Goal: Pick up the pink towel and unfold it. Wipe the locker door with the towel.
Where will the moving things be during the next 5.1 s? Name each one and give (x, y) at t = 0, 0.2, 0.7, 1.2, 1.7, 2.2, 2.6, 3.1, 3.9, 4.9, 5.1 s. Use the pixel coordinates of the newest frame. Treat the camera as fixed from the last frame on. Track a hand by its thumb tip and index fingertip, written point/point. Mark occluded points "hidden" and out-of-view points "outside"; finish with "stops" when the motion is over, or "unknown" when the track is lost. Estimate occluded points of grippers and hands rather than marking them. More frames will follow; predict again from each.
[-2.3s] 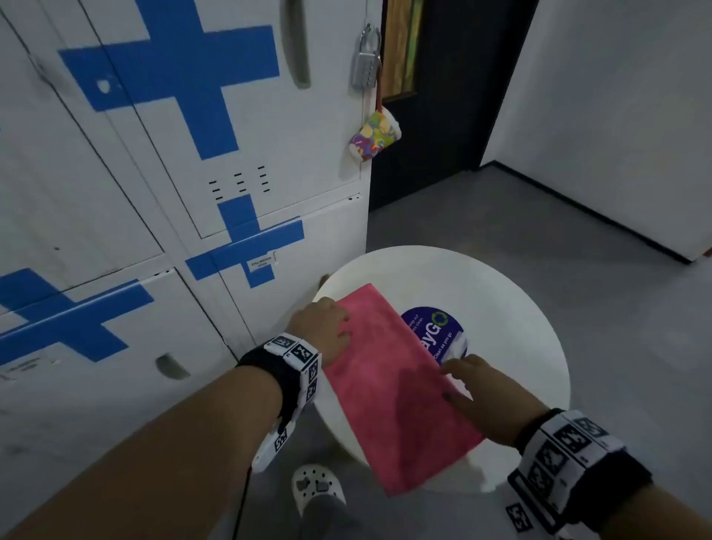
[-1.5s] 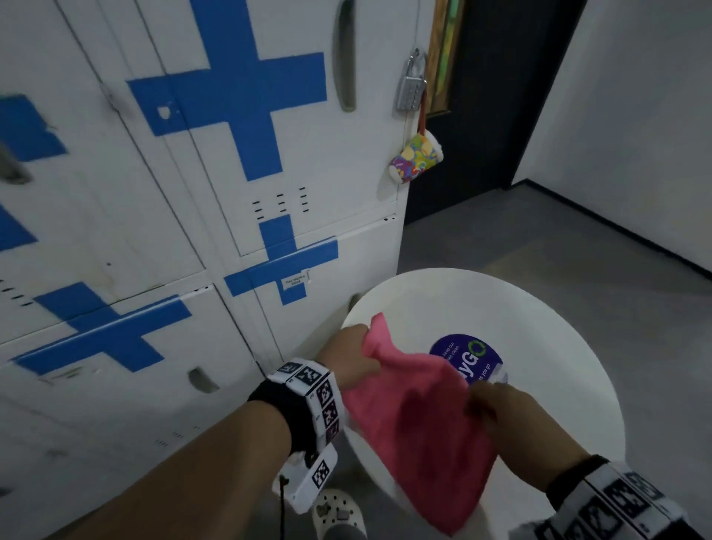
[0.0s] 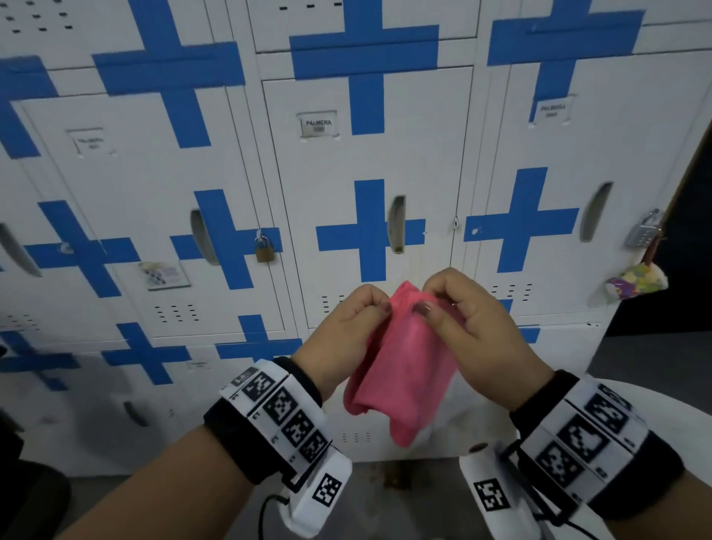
pink towel: (405, 365) (402, 350) (371, 313) (388, 317) (396, 310) (440, 259) (449, 215) (470, 156) (462, 198) (434, 166) (435, 176)
left hand: (385, 304)/(393, 317) (400, 289)/(401, 309) (352, 233)/(353, 249) (383, 296)/(372, 253) (383, 301)/(385, 280) (402, 259)/(403, 240) (360, 201)/(347, 154) (351, 198)/(338, 157) stops
right hand: (421, 302)/(422, 314) (413, 280)/(420, 294) (406, 325)/(425, 338) (427, 290)/(437, 246) (444, 266)/(427, 270) (432, 226)/(457, 214) (456, 200)/(452, 170) (417, 173)/(424, 122) (441, 230)/(414, 182) (393, 186)/(391, 151) (411, 211)/(391, 167)

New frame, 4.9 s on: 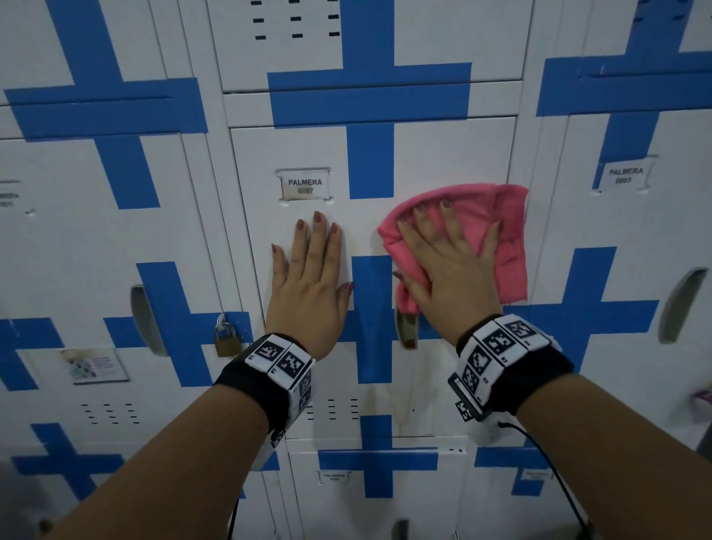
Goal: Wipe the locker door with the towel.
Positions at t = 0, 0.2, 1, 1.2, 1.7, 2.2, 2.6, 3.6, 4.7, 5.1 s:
pink towel: (462, 242) (462, 252) (440, 229) (430, 237) (459, 281) (409, 252) (419, 302) (418, 303) (410, 248) (394, 272)
left hand: (346, 280)/(329, 227) (346, 280)/(329, 227) (330, 285)/(325, 234) (329, 286)/(321, 234) (329, 287)/(321, 234) (331, 288)/(308, 233) stops
right hand: (404, 265)/(402, 218) (427, 294)/(402, 239) (409, 273)/(392, 199) (406, 278)/(369, 219) (449, 325)/(409, 272) (390, 289)/(351, 240) (403, 337)/(367, 310) (406, 341)/(364, 294) (390, 278)/(355, 230) (374, 309)/(337, 281)

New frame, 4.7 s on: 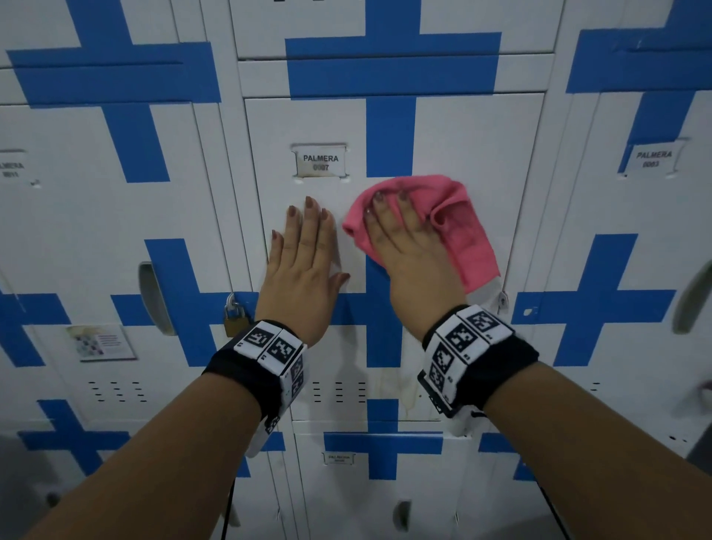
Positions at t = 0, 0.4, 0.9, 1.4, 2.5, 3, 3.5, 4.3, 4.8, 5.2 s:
pink towel: (426, 230) (408, 256) (420, 309) (402, 341) (354, 273) (349, 266) (345, 294) (354, 352) (354, 390) (389, 358)
left hand: (343, 270)/(319, 215) (340, 272)/(318, 215) (340, 275)/(319, 214) (339, 267)/(324, 211) (347, 269)/(356, 227) (390, 290)/(369, 232) (381, 314)/(372, 267) (377, 386)/(385, 328) (369, 426)/(389, 370) (383, 359)/(366, 318)
right hand: (404, 261)/(369, 211) (388, 292)/(349, 264) (406, 358)/(367, 319) (410, 328)/(383, 307) (447, 258)/(432, 231) (453, 273)/(454, 219) (457, 276)/(454, 219) (463, 279)/(452, 219) stops

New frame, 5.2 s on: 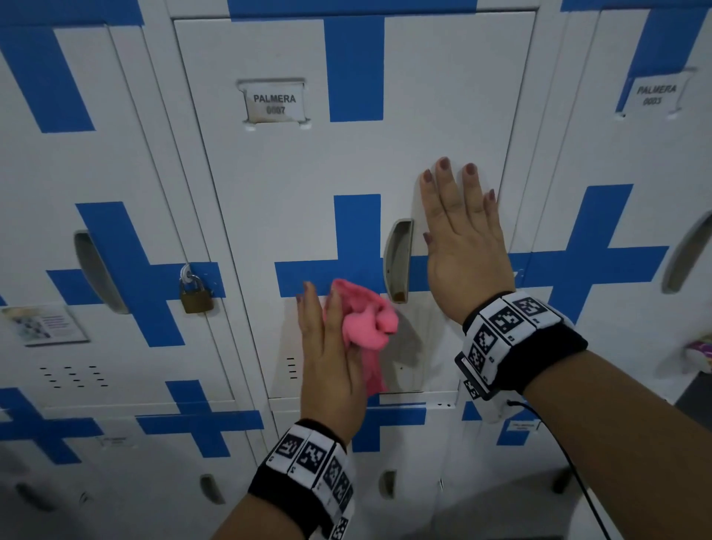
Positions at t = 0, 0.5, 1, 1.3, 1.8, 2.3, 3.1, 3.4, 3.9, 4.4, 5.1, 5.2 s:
pink towel: (363, 328) (322, 284) (372, 322) (367, 339) (350, 351) (381, 320) (358, 364) (340, 362) (332, 335) (322, 381) (302, 396) (304, 401)
left hand: (357, 330)/(336, 285) (301, 277)/(303, 255) (393, 337)/(388, 289) (384, 362)/(405, 318) (351, 381)/(392, 353) (404, 338)/(427, 306) (377, 377)/(416, 351) (343, 401)/(383, 361) (330, 364)/(380, 317) (314, 419)/(359, 381) (307, 441)/(345, 400) (300, 441)/(346, 403)

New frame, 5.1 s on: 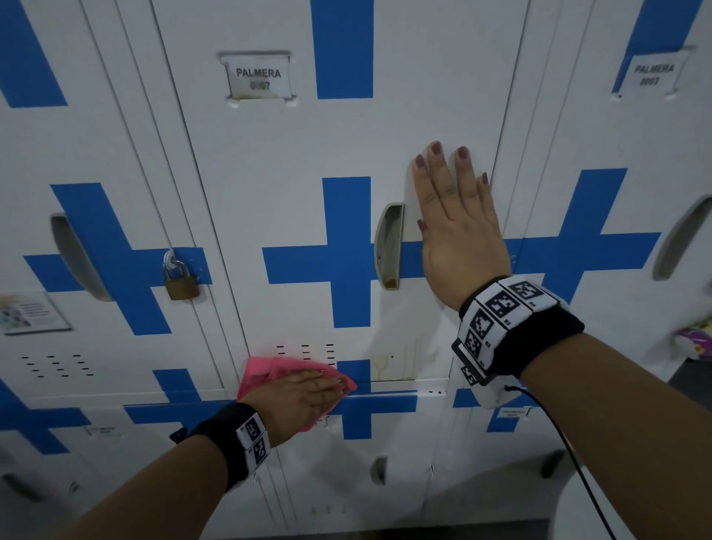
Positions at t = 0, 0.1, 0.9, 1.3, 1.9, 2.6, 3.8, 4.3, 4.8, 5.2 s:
pink towel: (293, 384) (294, 389) (351, 362) (349, 334) (356, 363) (379, 347) (377, 341) (342, 379) (342, 382) (389, 353)
left hand: (298, 429)/(336, 388) (290, 429)/(337, 391) (365, 396)/(389, 354) (358, 359)/(391, 329) (367, 387)/(401, 361) (392, 374)/(427, 345) (402, 362)/(426, 338) (325, 416)/(388, 378) (351, 400)/(378, 369) (381, 324)/(391, 314)
right hand: (439, 225)/(426, 155) (438, 225)/(425, 155) (440, 227)/(425, 156) (439, 227)/(424, 155) (440, 229)/(423, 156) (453, 266)/(429, 203) (458, 272)/(429, 202) (457, 270)/(429, 203) (448, 269)/(430, 206) (419, 342)/(423, 286)

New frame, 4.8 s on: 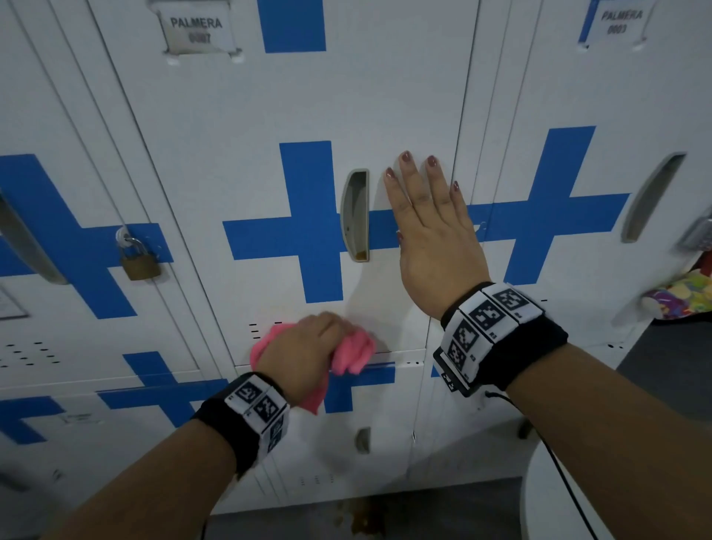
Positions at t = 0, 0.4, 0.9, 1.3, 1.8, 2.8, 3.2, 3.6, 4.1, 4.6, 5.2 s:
pink towel: (317, 356) (359, 324) (391, 341) (419, 333) (445, 173) (426, 261) (434, 169) (408, 218) (409, 262) (420, 251) (420, 291)
left hand: (327, 373)/(353, 342) (349, 295)/(360, 284) (372, 332)/(380, 337) (326, 271)/(340, 229) (318, 235)/(307, 178) (318, 235)/(305, 176) (319, 237)/(306, 179) (318, 235)/(306, 179) (318, 235)/(304, 180) (318, 236)/(306, 178) (324, 274)/(320, 223)
right hand: (417, 237)/(396, 171) (390, 312)/(392, 255) (427, 304)/(410, 298) (408, 287)/(424, 273) (384, 185)/(413, 109) (410, 294)/(376, 240) (415, 203)/(400, 114) (395, 249)/(374, 175) (407, 294)/(386, 234) (404, 281)/(385, 216) (420, 313)/(390, 269)

